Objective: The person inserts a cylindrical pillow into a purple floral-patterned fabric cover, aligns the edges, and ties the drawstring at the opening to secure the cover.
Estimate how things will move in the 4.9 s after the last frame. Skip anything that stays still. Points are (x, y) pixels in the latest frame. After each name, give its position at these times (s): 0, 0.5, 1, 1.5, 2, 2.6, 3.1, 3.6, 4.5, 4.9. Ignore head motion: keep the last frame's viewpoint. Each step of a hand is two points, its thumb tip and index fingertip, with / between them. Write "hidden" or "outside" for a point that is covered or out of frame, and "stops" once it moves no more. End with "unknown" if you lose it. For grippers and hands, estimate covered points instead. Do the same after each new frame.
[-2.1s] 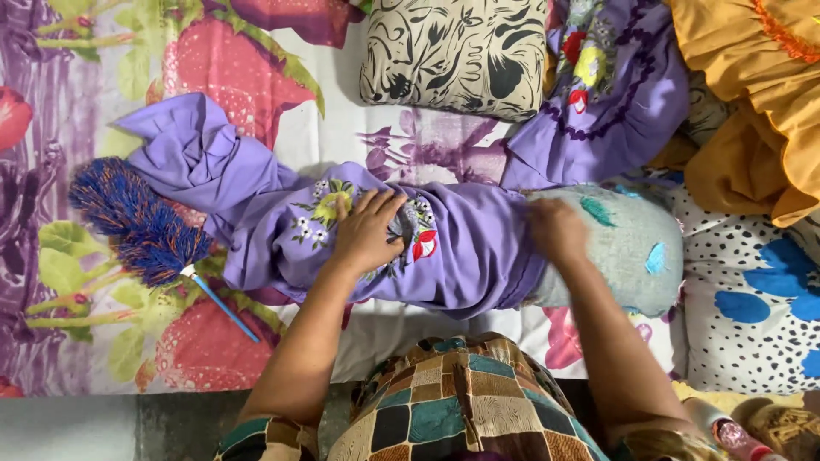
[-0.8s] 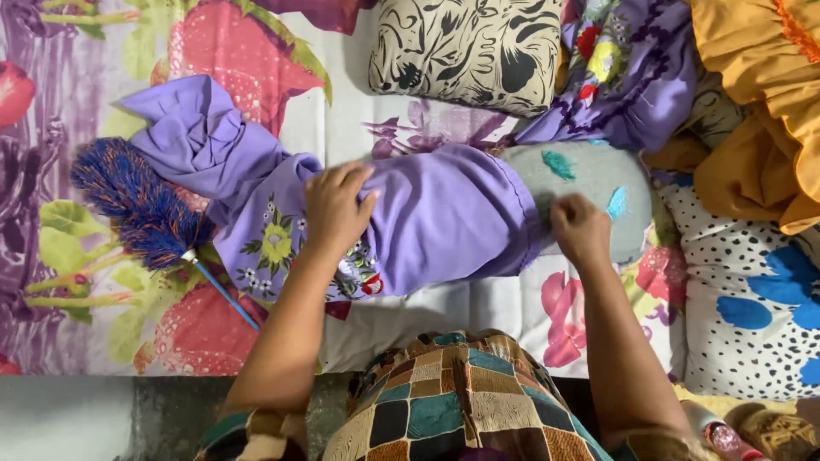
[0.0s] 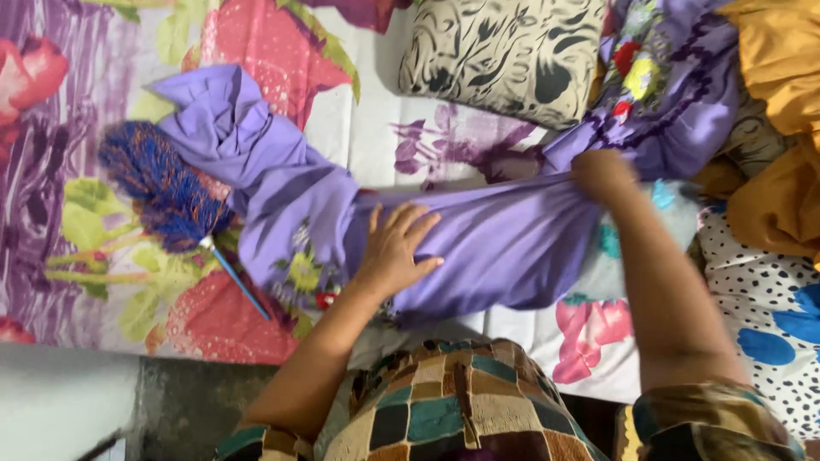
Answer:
purple embroidered bolster cover: (423, 250) (419, 234) (424, 230) (442, 230) (447, 208) (385, 231) (424, 228) (412, 230) (417, 235) (387, 220)
grey cylindrical bolster pillow: (634, 243) (647, 232) (655, 236) (670, 236) (684, 222) (599, 234) (633, 243) (642, 240) (642, 248) (619, 207)
left hand: (437, 264)/(439, 218) (441, 247)/(443, 212) (467, 260)/(490, 226) (448, 220)/(447, 171) (419, 187)/(426, 171) (448, 244)/(448, 226) (442, 231)/(444, 207) (460, 253)/(457, 217) (452, 211)/(453, 189) (432, 272)/(440, 243)
right hand: (576, 173)/(582, 170) (560, 235)/(578, 234) (571, 303)/(568, 293) (644, 223)/(660, 205) (623, 183)/(627, 172) (540, 279)/(543, 271) (638, 230)/(633, 222) (582, 186)/(583, 185) (549, 202)/(555, 190) (544, 269)/(544, 261)

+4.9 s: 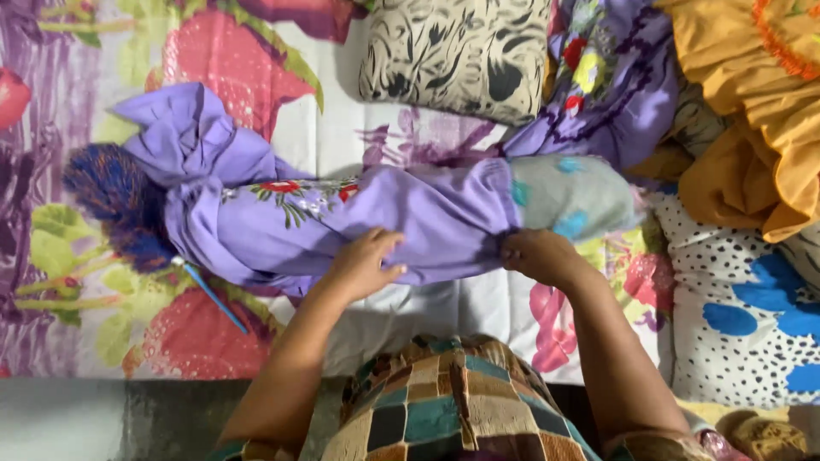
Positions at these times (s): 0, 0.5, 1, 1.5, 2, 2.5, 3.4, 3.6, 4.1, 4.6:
purple embroidered bolster cover: (352, 228) (365, 250) (374, 266) (404, 230) (418, 224) (446, 216) (442, 200) (432, 207) (420, 205) (426, 212)
grey cylindrical bolster pillow: (570, 199) (580, 234) (590, 233) (633, 234) (628, 241) (628, 231) (616, 230) (613, 227) (607, 227) (615, 227)
left hand: (399, 274)/(405, 246) (412, 277)/(410, 244) (346, 253)/(343, 237) (413, 210)/(421, 205) (344, 251)/(328, 251) (420, 273)/(421, 270) (350, 213)/(323, 195) (268, 196)/(304, 204) (253, 165)/(223, 156) (351, 239)/(344, 247)
right hand: (508, 264)/(508, 256) (501, 232)/(507, 216) (473, 214)/(485, 180) (534, 230)/(547, 223) (414, 166)/(406, 158) (509, 187)/(506, 184) (421, 159)/(421, 149) (391, 167)/(393, 154) (411, 174)/(405, 164) (433, 189)/(434, 183)

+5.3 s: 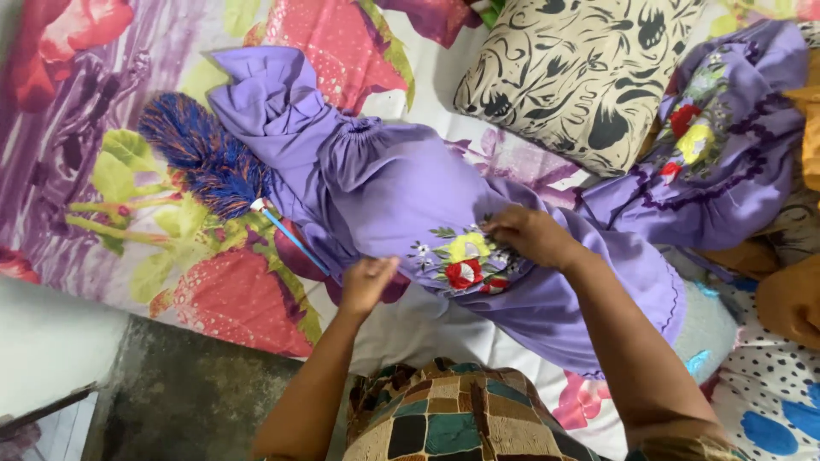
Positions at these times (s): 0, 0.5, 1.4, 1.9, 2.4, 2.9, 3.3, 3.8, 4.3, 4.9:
grey cylindrical bolster pillow: (705, 327) (699, 332) (702, 321) (695, 319) (698, 326) (693, 324) (700, 326) (696, 327) (693, 318) (691, 316)
left hand: (399, 264)/(390, 268) (397, 230)/(396, 236) (374, 259)/(378, 254) (392, 250)/(391, 255) (412, 291)/(407, 297) (388, 236)/(394, 225) (389, 209)/(398, 171) (412, 201)/(421, 194) (360, 252)/(356, 249) (390, 197)/(376, 177)
right hand: (494, 237)/(486, 230) (421, 218)/(409, 194) (464, 224)/(465, 217) (466, 182)/(461, 177) (486, 242)/(477, 239) (455, 187)/(447, 177) (491, 212)/(483, 201) (427, 189)/(434, 158) (402, 198)/(396, 180) (453, 216)/(466, 153)

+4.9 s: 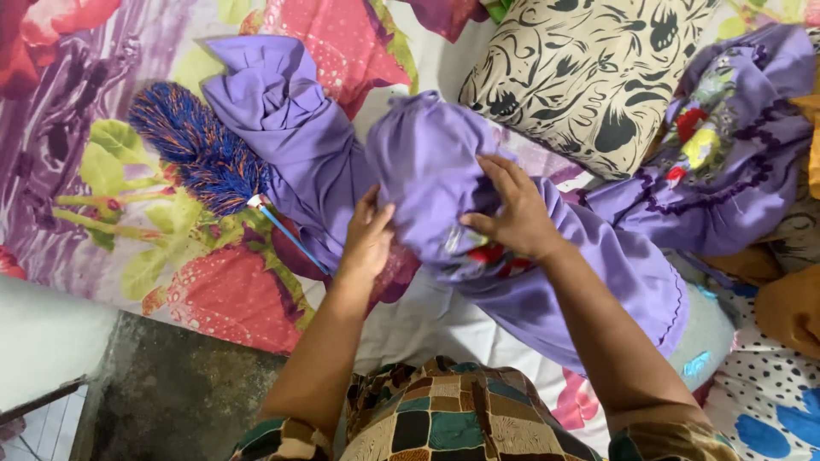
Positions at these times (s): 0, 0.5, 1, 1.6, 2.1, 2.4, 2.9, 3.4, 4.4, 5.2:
purple embroidered bolster cover: (519, 243) (536, 234) (536, 234) (534, 241) (529, 241) (525, 248) (514, 242) (527, 244) (522, 254) (512, 255)
left hand: (397, 202)/(381, 181) (456, 194)/(447, 195) (453, 210)/(449, 211) (441, 236)/(434, 230) (412, 236)/(403, 260) (426, 197)/(399, 159) (389, 214)/(385, 184) (447, 177)/(448, 150) (433, 197)/(450, 148) (409, 195)/(409, 152)
right hand: (463, 224)/(478, 160) (480, 169)/(472, 155) (485, 232)/(491, 223) (504, 244)/(509, 242) (499, 196)/(489, 189) (480, 222)/(475, 216) (502, 159)/(504, 156) (495, 250)/(486, 237) (548, 197)/(547, 189) (568, 222)/(570, 208)

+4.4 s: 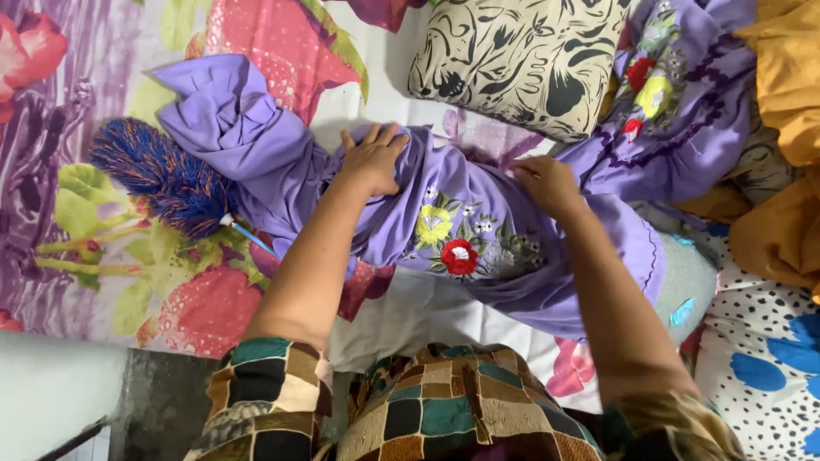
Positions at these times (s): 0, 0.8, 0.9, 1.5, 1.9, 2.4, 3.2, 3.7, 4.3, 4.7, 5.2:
purple embroidered bolster cover: (493, 230) (482, 233) (484, 230) (483, 240) (487, 233) (494, 217) (494, 224) (478, 235) (472, 253) (432, 232) (419, 223)
grey cylindrical bolster pillow: (685, 284) (679, 278) (681, 279) (682, 297) (682, 299) (687, 291) (686, 294) (681, 281) (688, 283) (652, 271) (638, 263)
left hand: (397, 189)/(406, 138) (372, 191)/(363, 148) (384, 187)/(380, 155) (385, 191)/(376, 152) (398, 281)/(411, 224) (397, 204)/(417, 159) (408, 222)/(413, 183) (452, 194)/(443, 157) (435, 242)/(437, 199) (372, 195)/(369, 171) (424, 230)/(416, 180)
right hand: (511, 170)/(509, 163) (534, 192)/(534, 177) (487, 226)/(476, 214) (510, 240)/(506, 231) (485, 273)/(467, 247) (567, 278)/(548, 261) (525, 293)/(521, 295) (542, 193)/(543, 190) (572, 217)/(575, 208) (554, 184)/(555, 168) (551, 266)/(543, 257)

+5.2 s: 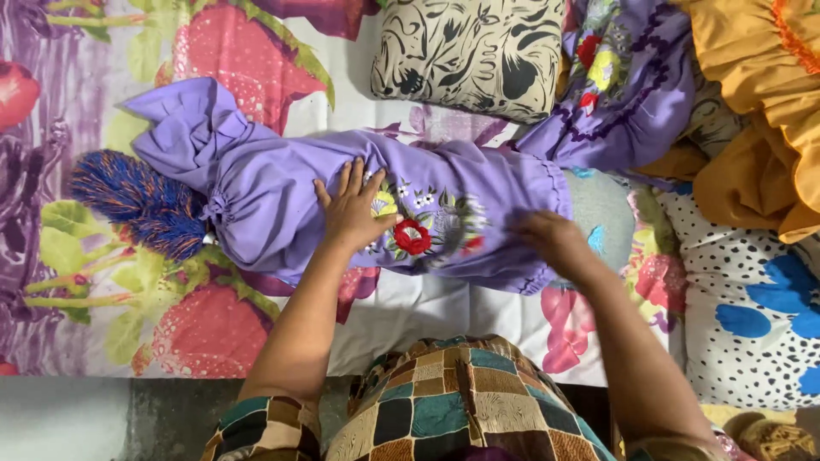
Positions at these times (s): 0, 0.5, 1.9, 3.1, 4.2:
purple embroidered bolster cover: (391, 211) (395, 215) (443, 205) (430, 199) (437, 217)
grey cylindrical bolster pillow: (600, 220) (608, 216) (626, 263) (645, 197) (667, 206)
left hand: (396, 217)/(383, 171) (444, 171)/(434, 138) (404, 162)/(409, 140) (429, 219)/(433, 183) (381, 183)/(378, 164)
right hand: (521, 237)/(513, 229) (533, 144)/(533, 138) (665, 184)/(674, 170) (629, 236)/(659, 227) (588, 183)/(590, 175)

